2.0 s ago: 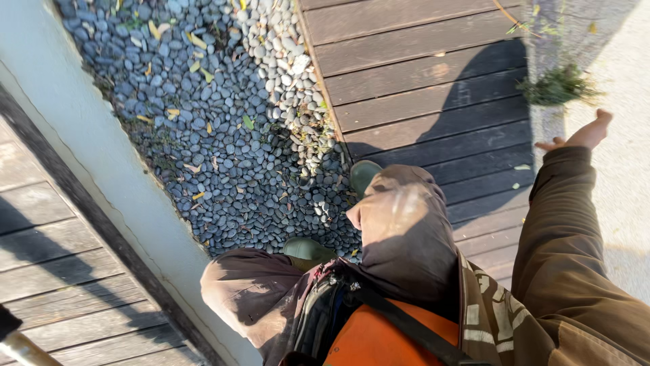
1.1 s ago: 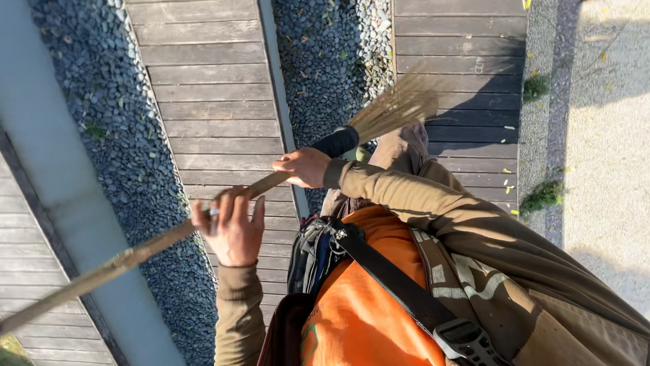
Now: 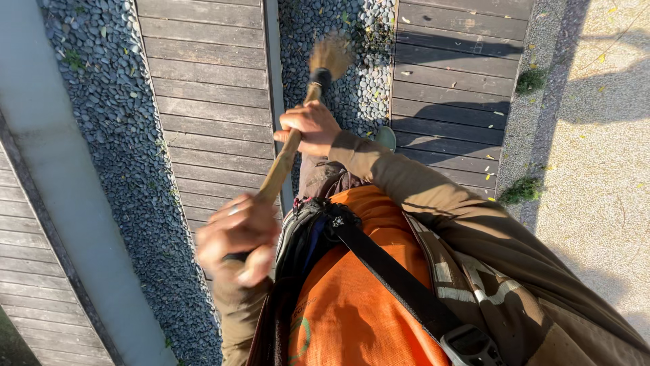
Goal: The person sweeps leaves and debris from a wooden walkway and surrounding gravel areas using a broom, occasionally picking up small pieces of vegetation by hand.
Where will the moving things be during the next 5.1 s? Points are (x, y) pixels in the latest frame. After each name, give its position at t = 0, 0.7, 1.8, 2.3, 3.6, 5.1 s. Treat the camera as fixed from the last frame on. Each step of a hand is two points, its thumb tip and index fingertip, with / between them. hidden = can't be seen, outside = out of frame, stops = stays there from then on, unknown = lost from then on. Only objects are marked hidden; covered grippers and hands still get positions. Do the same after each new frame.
straw broom with bamboo handle: (294, 140) (230, 28) outside outside outside outside
left hand: (270, 247)/(258, 242) (235, 89)/(212, 86) outside outside outside unknown
right hand: (278, 139)/(299, 139) (227, 41)/(247, 41) outside outside outside outside

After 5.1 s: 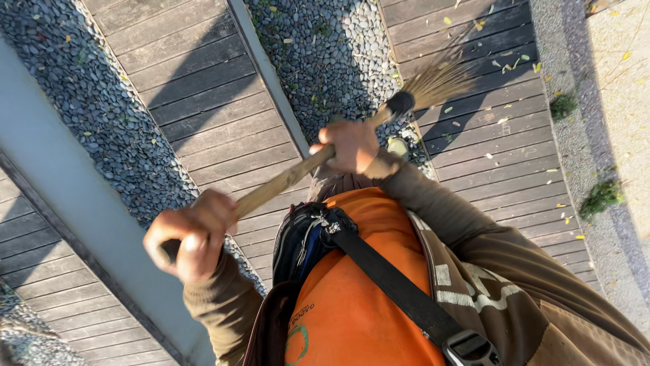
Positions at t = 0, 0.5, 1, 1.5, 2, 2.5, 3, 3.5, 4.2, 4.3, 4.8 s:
straw broom with bamboo handle: (325, 154) (384, 190) (512, 200) (575, 213) (568, 211) (646, 249) outside outside outside outside outside
left hand: (200, 241)/(199, 240) (342, 280)/(332, 286) (503, 305)/(490, 308) (592, 327)/(586, 322) (546, 293)/(554, 280) (641, 333)/(649, 316) outside outside outside outside outside
right hand: (315, 154)/(330, 150) (361, 179)/(376, 175) (462, 161)/(479, 172) (519, 163)/(519, 175) (538, 164)/(531, 178) (604, 197)/(594, 208) outside outside outside outside outside

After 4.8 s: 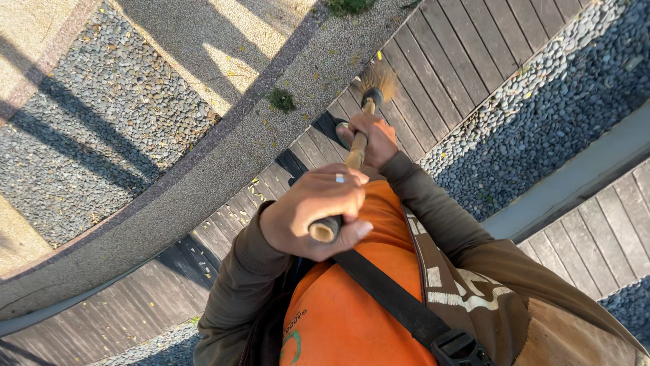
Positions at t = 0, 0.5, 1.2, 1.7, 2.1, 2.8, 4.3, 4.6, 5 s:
straw broom with bamboo handle: (360, 142) (320, 177) (293, 342) outside (277, 364) outside outside outside outside
left hand: (367, 222)/(340, 218) (340, 263)/(314, 269) outside outside outside outside outside outside outside
right hand: (340, 133)/(353, 134) (314, 165)/(329, 162) (311, 326)/(310, 311) (316, 326)/(311, 317) (297, 323)/(292, 315) outside outside outside outside

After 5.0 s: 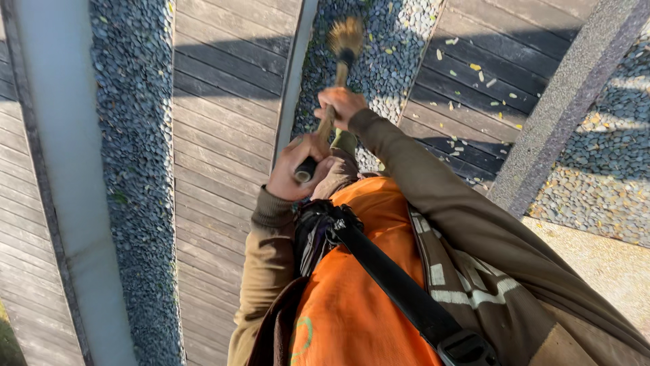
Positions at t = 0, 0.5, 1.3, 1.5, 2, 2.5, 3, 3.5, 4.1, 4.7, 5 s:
straw broom with bamboo handle: (330, 112) (276, 29) outside outside (486, 1) (528, 35) (527, 90) (474, 63) (376, 34) (368, 73) (377, 76)
left hand: (333, 162)/(320, 161) (263, 82)/(245, 78) outside outside outside outside (508, 88)/(490, 61) (423, 84)/(413, 54) (325, 32)/(318, 13) (304, 58)/(303, 33) (305, 78)/(304, 47)
right hand: (312, 113)/(328, 110) (266, 38)/(284, 37) (328, 14)/(349, 19) outside/(365, 3) (443, 16)/(451, 37) (486, 41)/(489, 64) (497, 80)/(495, 99) (464, 52)/(464, 68) (380, 38)/(380, 51) (370, 78)/(367, 90) (383, 66)/(376, 78)

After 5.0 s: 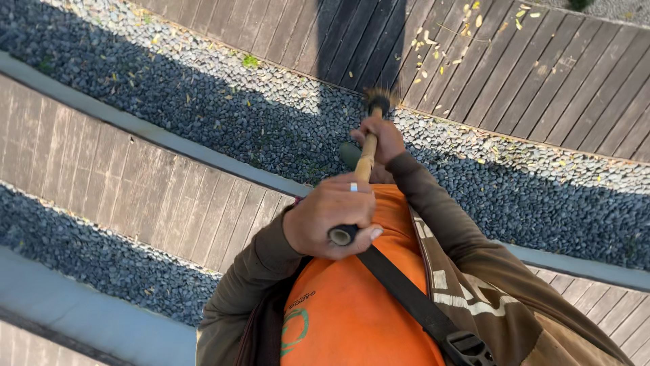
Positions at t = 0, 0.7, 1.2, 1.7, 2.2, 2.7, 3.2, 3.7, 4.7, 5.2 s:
straw broom with bamboo handle: (370, 144) (457, 78) outside outside outside outside (440, 26) outside (323, 79) (236, 197)
left hand: (382, 230)/(357, 229) (443, 212)/(421, 198) outside/(642, 55) outside outside outside (616, 16)/(584, 31) outside/(576, 4) (399, 148)/(369, 155) (191, 313)/(200, 317)
right hand: (352, 131)/(362, 136) (421, 64)/(439, 77) outside/(522, 2) outside outside (430, 43)/(446, 36) (390, 84)/(393, 78) outside (311, 112)/(329, 96) (264, 197)/(273, 179)

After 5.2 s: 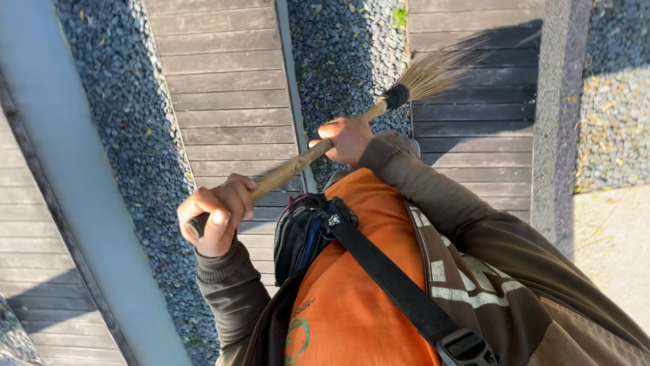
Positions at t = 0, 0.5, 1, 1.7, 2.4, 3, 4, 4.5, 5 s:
straw broom with bamboo handle: (323, 146) (309, 112) (335, 4) outside outside (271, 29) (278, 45) (280, 46) (287, 43)
small bright green weed: (400, 16) (400, 16) (400, 16) (400, 16) (400, 16) (403, 24) (404, 27) (405, 23) (397, 30)
left hand: (237, 215)/(232, 220) (207, 151)/(207, 167) (314, 5)/(294, 14) outside outside (247, 51)/(249, 51) (264, 57)/(265, 60) (266, 57)/(267, 61) (279, 51)/(276, 56)
right hand: (315, 147)/(336, 147) (315, 128)/(324, 121) (324, 34)/(346, 33) (334, 3)/(353, 4) (393, 20)/(402, 8) (403, 31)/(404, 14) (405, 30)/(406, 25) (401, 25)/(406, 21) (400, 37)/(407, 32)

